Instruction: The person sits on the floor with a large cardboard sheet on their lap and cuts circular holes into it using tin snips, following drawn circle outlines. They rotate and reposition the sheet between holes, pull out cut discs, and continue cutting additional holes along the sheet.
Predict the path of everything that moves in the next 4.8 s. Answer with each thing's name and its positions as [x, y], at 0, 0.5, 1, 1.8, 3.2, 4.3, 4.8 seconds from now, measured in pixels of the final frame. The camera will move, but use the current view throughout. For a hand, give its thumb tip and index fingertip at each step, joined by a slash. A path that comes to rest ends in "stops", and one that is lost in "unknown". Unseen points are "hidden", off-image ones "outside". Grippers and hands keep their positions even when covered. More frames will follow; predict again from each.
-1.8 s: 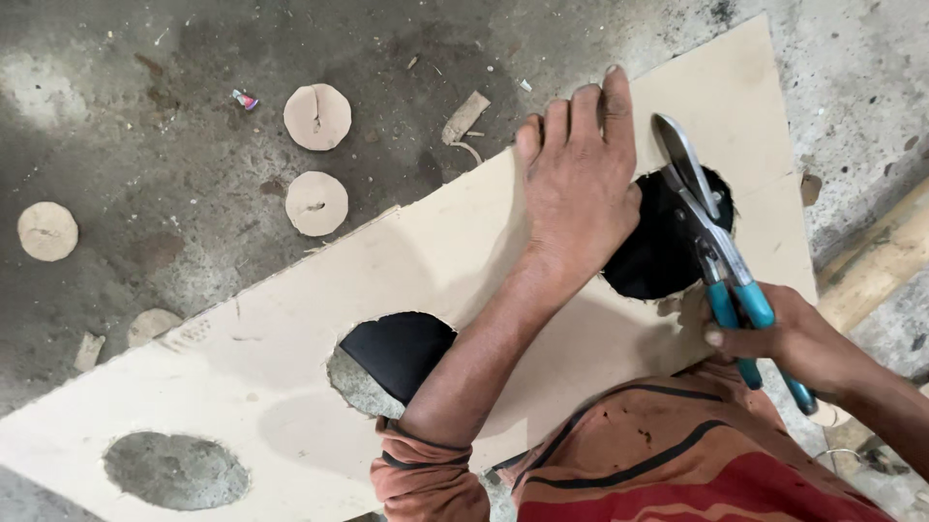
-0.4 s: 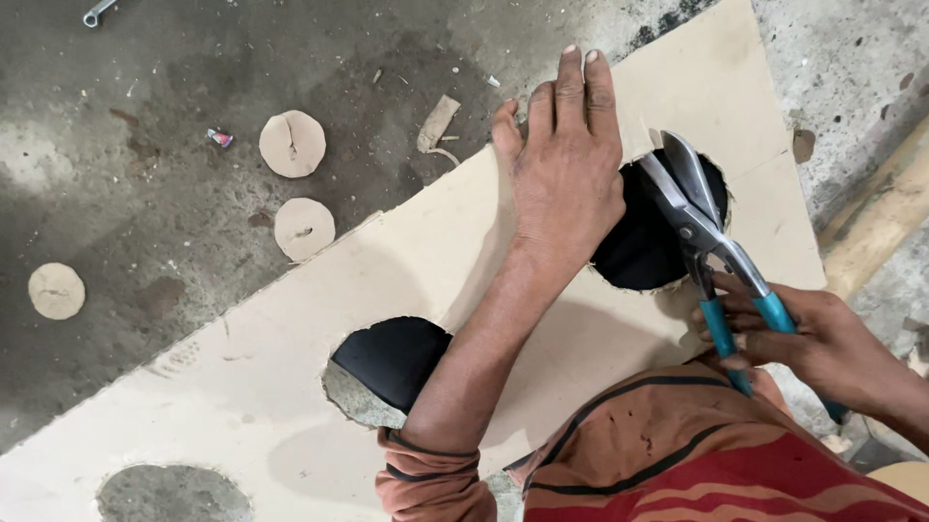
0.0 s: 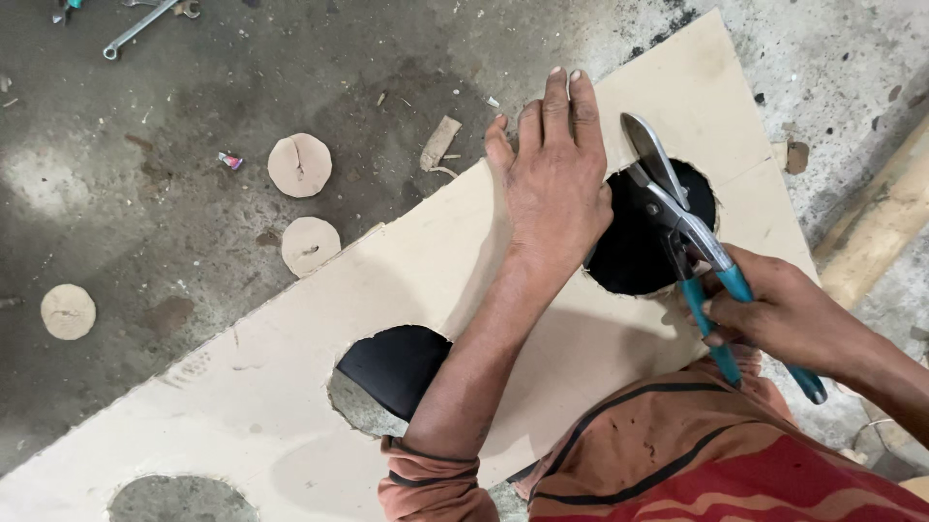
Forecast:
large cardboard sheet with round holes: [414, 293] [409, 297] [421, 294] [432, 299] [417, 298] stops
teal-handled tin snips: [697, 249] [675, 236] [697, 235] [694, 231] [710, 258] [689, 248] [675, 251]
left hand: [584, 186]/[574, 79] [690, 230]/[631, 240] [744, 254]/[677, 216] [736, 253]/[662, 216] [610, 205]/[543, 102] [614, 196]/[541, 101] [605, 204]/[537, 109]
right hand: [711, 308]/[703, 291] [677, 295]/[675, 291] [718, 332]/[730, 315] [694, 327]/[720, 347] [778, 401]/[737, 340] [734, 382]/[690, 307] [717, 365]/[686, 303]

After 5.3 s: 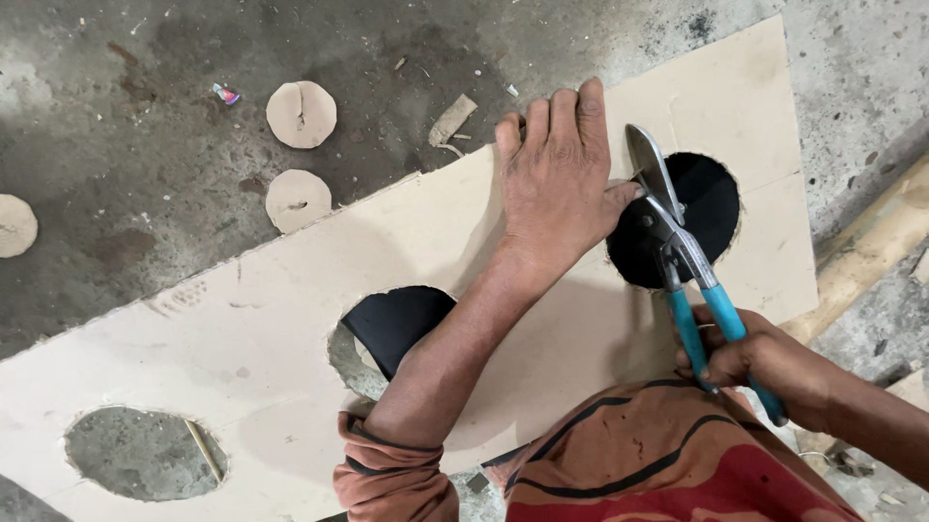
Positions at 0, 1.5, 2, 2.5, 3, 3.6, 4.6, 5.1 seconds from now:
large cardboard sheet with round holes: [414, 258] [402, 265] [432, 242] [429, 236] [435, 265] [434, 261] [564, 291] [595, 294]
teal-handled tin snips: [684, 258] [646, 242] [650, 241] [646, 232] [661, 242] [679, 244] [882, 308] [710, 265]
left hand: [633, 193]/[588, 81] [567, 148]/[564, 71] [726, 317]/[640, 261] [712, 301]/[660, 262] [724, 329]/[670, 278] [713, 345]/[669, 274] [554, 163]/[536, 30] [608, 174]/[609, 70]
right hand: [712, 363]/[685, 323] [662, 326]/[668, 321] [662, 334]/[643, 298] [665, 336]/[660, 328] [674, 342]/[671, 338] [731, 371]/[708, 355] [858, 382]/[872, 293] [785, 427]/[731, 333]

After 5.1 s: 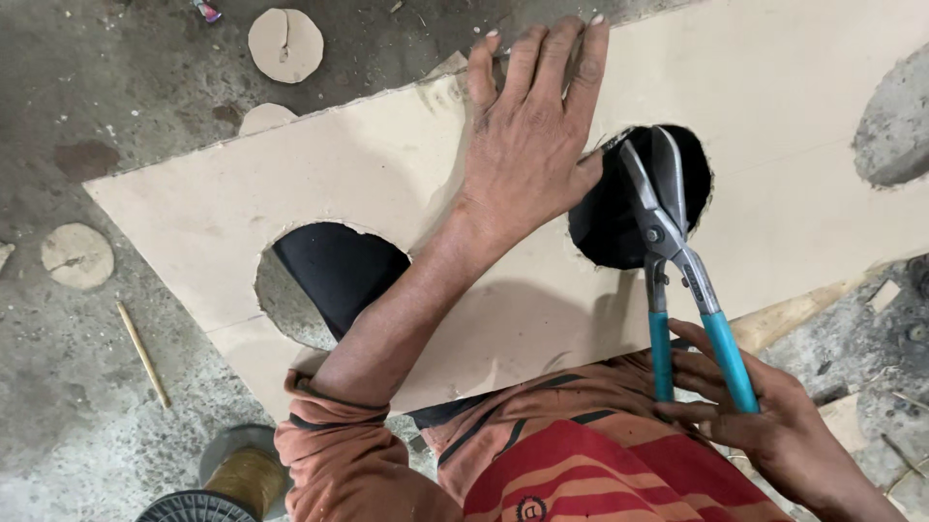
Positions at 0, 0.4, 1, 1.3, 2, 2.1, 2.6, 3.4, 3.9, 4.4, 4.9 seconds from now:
large cardboard sheet with round holes: [544, 268] [538, 267] [536, 266] [565, 276] [517, 192] [517, 187] [520, 210] [520, 203] [531, 207] [526, 212] [520, 210]
teal-handled tin snips: [675, 261] [686, 240] [657, 227] [655, 223] [655, 204] [650, 200] [661, 209] [665, 202] [658, 300] [635, 279] [620, 249]
left hand: [580, 144]/[589, 19] [571, 151]/[575, 23] [584, 159]/[561, 29] [611, 176]/[613, 83] [704, 221]/[671, 181] [708, 215]/[672, 176] [709, 227]/[677, 189] [709, 220]/[681, 187] [659, 313]/[631, 246] [663, 281]/[614, 214] [638, 223]/[612, 163]
right hand: [715, 431]/[683, 333] [717, 402]/[685, 304] [678, 363]/[654, 279] [675, 357]/[660, 322] [664, 330]/[646, 293] [667, 331]/[652, 300] [652, 331]/[661, 317] [664, 315]/[665, 303] [681, 460]/[638, 404] [658, 442]/[643, 372] [617, 383]/[610, 335]

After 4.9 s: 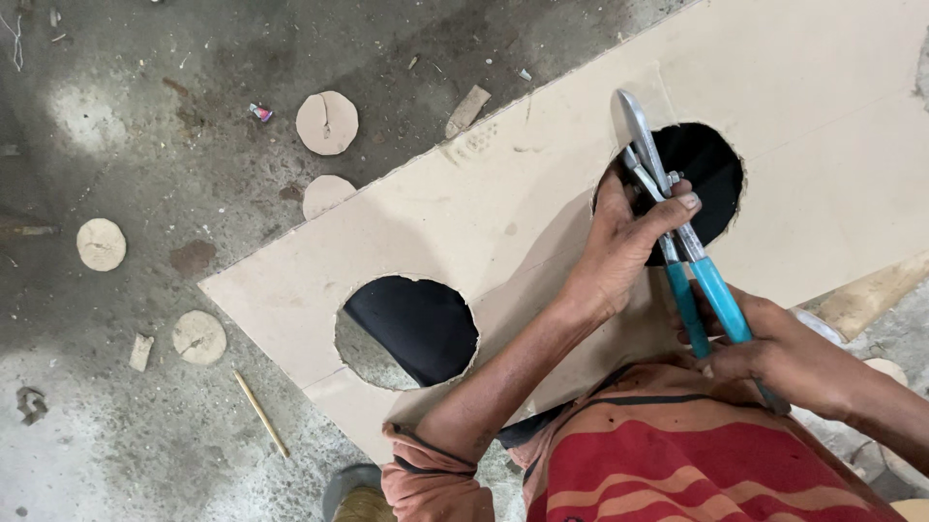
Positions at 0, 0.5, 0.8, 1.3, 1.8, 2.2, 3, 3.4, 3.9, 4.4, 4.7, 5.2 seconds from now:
large cardboard sheet with round holes: [566, 218] [562, 216] [565, 212] [567, 216] [552, 211] [557, 218] [566, 217] [547, 239] [553, 198] [715, 160] [710, 167] [721, 184]
teal-handled tin snips: [676, 232] [678, 232] [664, 216] [667, 213] [638, 199] [640, 214] [653, 203] [728, 217] [798, 255] [678, 257] [639, 237] [619, 250]
left hand: [687, 204]/[648, 151] [682, 200]/[653, 153] [692, 209]/[667, 174] [716, 211]/[669, 204] [678, 189]/[634, 181] [699, 211]/[651, 183] [690, 202]/[645, 183] [667, 301]/[616, 229] [462, 285]/[318, 267] [525, 244]/[408, 209] [510, 236]/[444, 157] [561, 192]/[492, 100]
right hand: [707, 366]/[689, 318] [728, 358]/[715, 312] [713, 362]/[695, 323] [683, 324]/[696, 314] [670, 300]/[669, 285] [659, 326]/[664, 296] [672, 296]/[678, 290] [801, 361]/[734, 306] [858, 376]/[778, 311] [763, 400]/[708, 312] [690, 378]/[649, 279] [654, 368]/[617, 275]

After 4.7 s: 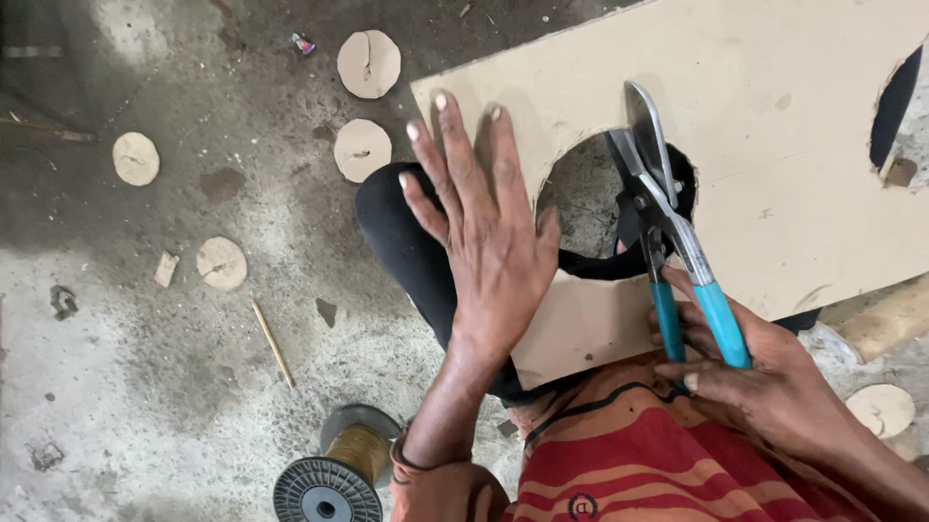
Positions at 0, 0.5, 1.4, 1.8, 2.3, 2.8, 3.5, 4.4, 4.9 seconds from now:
large cardboard sheet with round holes: [769, 174] [775, 193] [762, 188] [756, 198] [716, 207] [718, 212] [722, 219] [713, 213] [709, 195]
teal-handled tin snips: [674, 235] [650, 245] [677, 252] [663, 256] [633, 235] [623, 231] [656, 253] [706, 282] [703, 280]
left hand: [543, 215]/[490, 123] [601, 176]/[548, 69] [608, 188]/[540, 94] [601, 188]/[535, 100] [564, 179]/[508, 95] unknown
right hand: [698, 383]/[676, 279] [664, 368]/[643, 270] [706, 371]/[699, 350] [676, 368]/[670, 326] [641, 317]/[650, 296] [635, 305]/[639, 283] [649, 337]/[661, 333] [765, 416]/[725, 370] [774, 420]/[737, 345]

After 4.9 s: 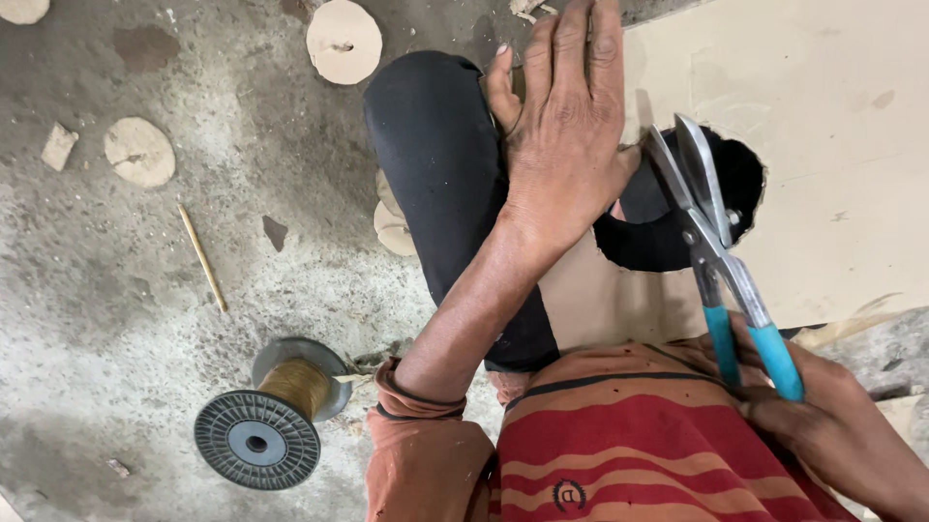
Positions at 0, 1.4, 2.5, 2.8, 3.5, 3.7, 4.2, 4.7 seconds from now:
large cardboard sheet with round holes: [820, 167] [814, 176] [813, 190] [801, 196] [839, 101] [658, 119] [819, 198] outside
teal-handled tin snips: [714, 261] [644, 225] [614, 206] [601, 203] [751, 301] [817, 287] [852, 247] outside
left hand: [618, 133]/outside [601, 148]/[584, 14] [591, 141]/[582, 4] [587, 135]/[580, 6] [463, 115]/outside [364, 149]/outside [769, 248]/[796, 94] [793, 73]/outside
right hand: [757, 408]/[732, 330] [648, 338]/[642, 317] [611, 286]/[621, 267] [601, 278]/[613, 265] [765, 434]/[719, 384] [754, 402]/[732, 360] [799, 373]/[774, 311] [860, 431]/[842, 353]

